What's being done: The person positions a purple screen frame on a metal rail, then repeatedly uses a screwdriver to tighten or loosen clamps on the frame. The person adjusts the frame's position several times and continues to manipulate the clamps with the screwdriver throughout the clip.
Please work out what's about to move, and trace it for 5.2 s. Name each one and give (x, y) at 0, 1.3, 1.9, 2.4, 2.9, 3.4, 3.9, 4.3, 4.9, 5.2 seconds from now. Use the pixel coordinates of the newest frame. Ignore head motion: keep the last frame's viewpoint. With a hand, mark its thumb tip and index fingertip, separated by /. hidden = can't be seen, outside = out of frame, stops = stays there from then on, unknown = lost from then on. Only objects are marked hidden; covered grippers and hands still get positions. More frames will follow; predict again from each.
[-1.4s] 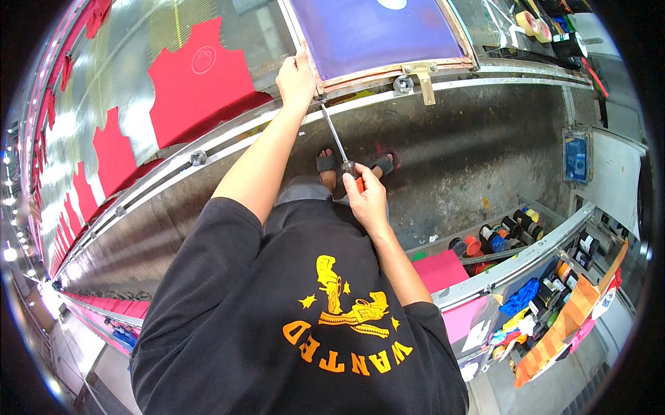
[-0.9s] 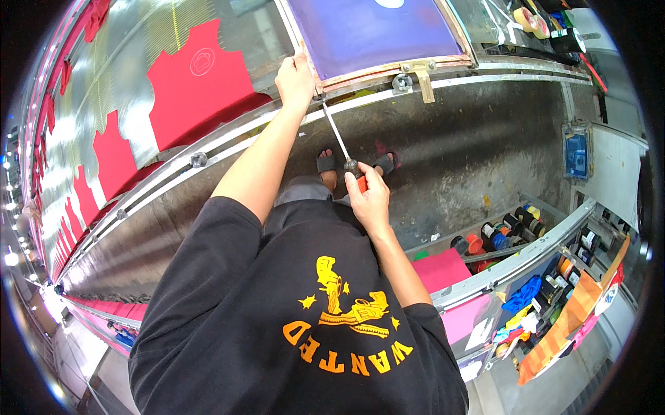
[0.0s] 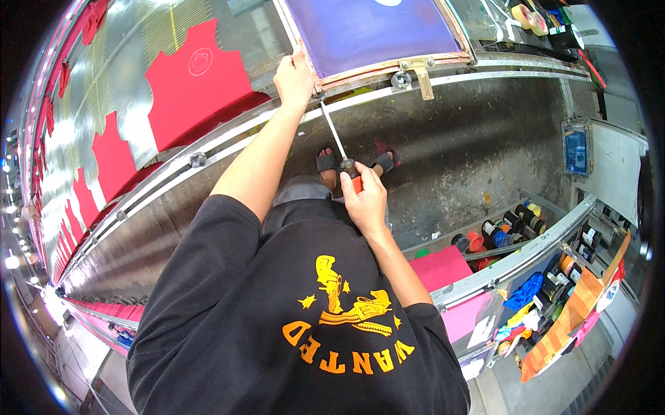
purple screen printing frame: (369, 25) (361, 1) (351, 13) (350, 12) outside (359, 7) (359, 10) stops
orange-handled screwdriver: (343, 155) (379, 150) (504, 29) outside stops
left hand: (299, 49)/(300, 64) (300, 56)/(301, 69) (272, 64)/(271, 73) (293, 44)/(277, 55) (298, 42)/(282, 40) (295, 54)/(278, 48) (294, 56)/(279, 50) (293, 55)/(278, 50) (290, 57)/(276, 53) (289, 60)/(276, 56)
right hand: (343, 175)/(355, 164) (388, 164)/(387, 167) (496, 41)/(503, 38) (441, 10)/(449, 6) (436, 11)/(440, 2) (435, 19)/(439, 7) stops

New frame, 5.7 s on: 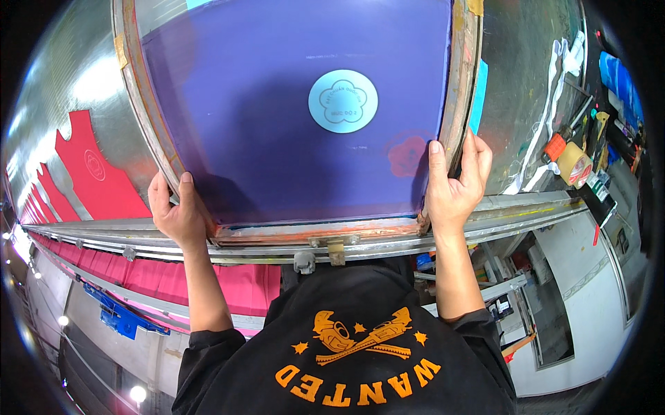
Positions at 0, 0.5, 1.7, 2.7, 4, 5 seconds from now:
purple screen printing frame: (299, 102) (300, 102) (300, 101) (292, 57) (300, 100) (290, 116)
metal T-handle socket wrench: (585, 57) (585, 57) (585, 57) (585, 57) hidden (388, 377)
left hand: (183, 174)/(172, 166) (183, 174)/(172, 164) (187, 173)/(171, 161) (181, 152)/(158, 141) (329, 233)/(316, 215) (335, 247)/(323, 218)
right hand: (434, 146)/(462, 123) (434, 146)/(463, 124) (438, 143)/(466, 126) (544, 103)/(547, 93) (628, 159)/(624, 141) (435, 371)/(429, 362)

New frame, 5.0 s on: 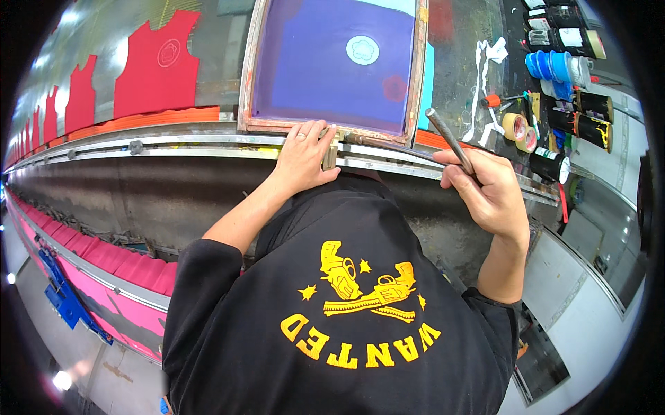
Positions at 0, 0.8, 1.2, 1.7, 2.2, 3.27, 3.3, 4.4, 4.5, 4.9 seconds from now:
metal T-handle socket wrench: (410, 151) (383, 154) (370, 143) (384, 137) (350, 126) (383, 139) (381, 144) (394, 135) stops
right hand: (450, 170)/(440, 159) (418, 168)/(412, 160) (385, 147)/(378, 143) (372, 123)/(341, 128) (367, 123)/(331, 108) (380, 129)/(397, 125) (383, 138)/(395, 128) (408, 103)/(412, 112) (416, 107)/(413, 77) (428, 124)/(410, 90)

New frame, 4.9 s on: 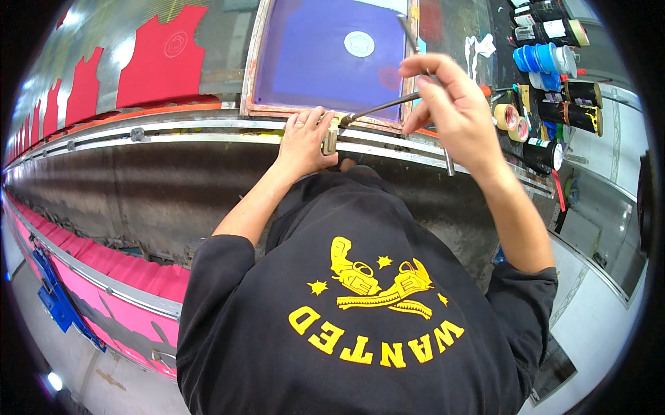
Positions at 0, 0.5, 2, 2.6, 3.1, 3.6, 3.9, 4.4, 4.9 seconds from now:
metal T-handle socket wrench: (395, 103) (390, 105) (376, 113) (379, 113) (396, 105) (392, 127) (373, 113) (382, 110) (366, 111)
right hand: (423, 89)/(405, 61) (414, 114)/(420, 112) (386, 104)/(394, 98) (408, 108)/(380, 89) (405, 86)/(419, 94) (423, 115)/(402, 93) (387, 100)/(402, 99) (413, 96)/(397, 76) (393, 115)/(403, 107)

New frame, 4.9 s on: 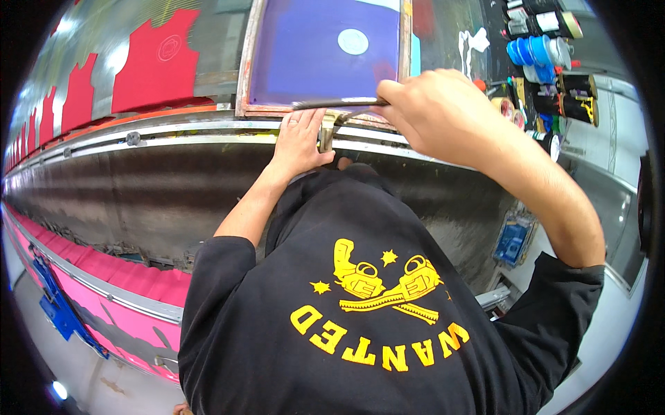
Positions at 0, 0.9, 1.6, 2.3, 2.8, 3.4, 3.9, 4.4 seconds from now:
purple screen printing frame: (327, 41) (326, 21) stops
metal T-handle socket wrench: (364, 107) (341, 97) (266, 75) (274, 61) (275, 54) (360, 45) (376, 55) (386, 94)
left hand: (332, 151)/(325, 101) (347, 119)/(335, 72) (318, 97)/(317, 101) (323, 100)/(326, 98) (328, 97)/(332, 100) (362, 57)/(356, 60) (376, 64)/(377, 53) (377, 86)/(376, 64)
right hand: (391, 111)/(401, 102) (343, 96)/(357, 112) (354, 82)/(319, 62) (330, 68)/(359, 80) (349, 92)/(317, 83) (340, 22)/(338, 33) (367, 76)/(361, 48) (339, 50)/(367, 59)

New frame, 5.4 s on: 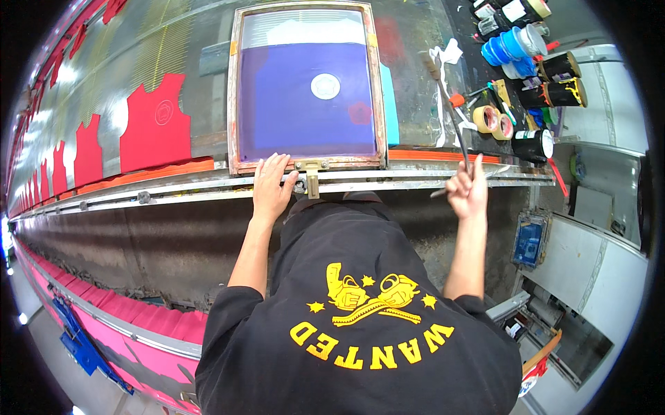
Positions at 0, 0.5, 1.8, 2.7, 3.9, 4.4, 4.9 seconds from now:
purple screen printing frame: (306, 88) (299, 86) (301, 95) (302, 93) (297, 93) (297, 94) (296, 61)
metal T-handle socket wrench: (456, 127) (423, 96) (442, 104) (440, 104) (356, 163) (335, 167) (322, 171)
left hand: (295, 173)/(287, 156) (281, 169)/(275, 161) (335, 162)/(328, 121) (335, 158)/(329, 124) (295, 168)/(296, 158) (297, 166)/(298, 157) (315, 133)/(307, 110)
right hand: (481, 157)/(461, 162) (432, 116)/(418, 115) (452, 131)/(444, 135) (452, 130)/(443, 134) (387, 161)/(382, 147) (355, 164)/(360, 154) (332, 189)/(344, 176)

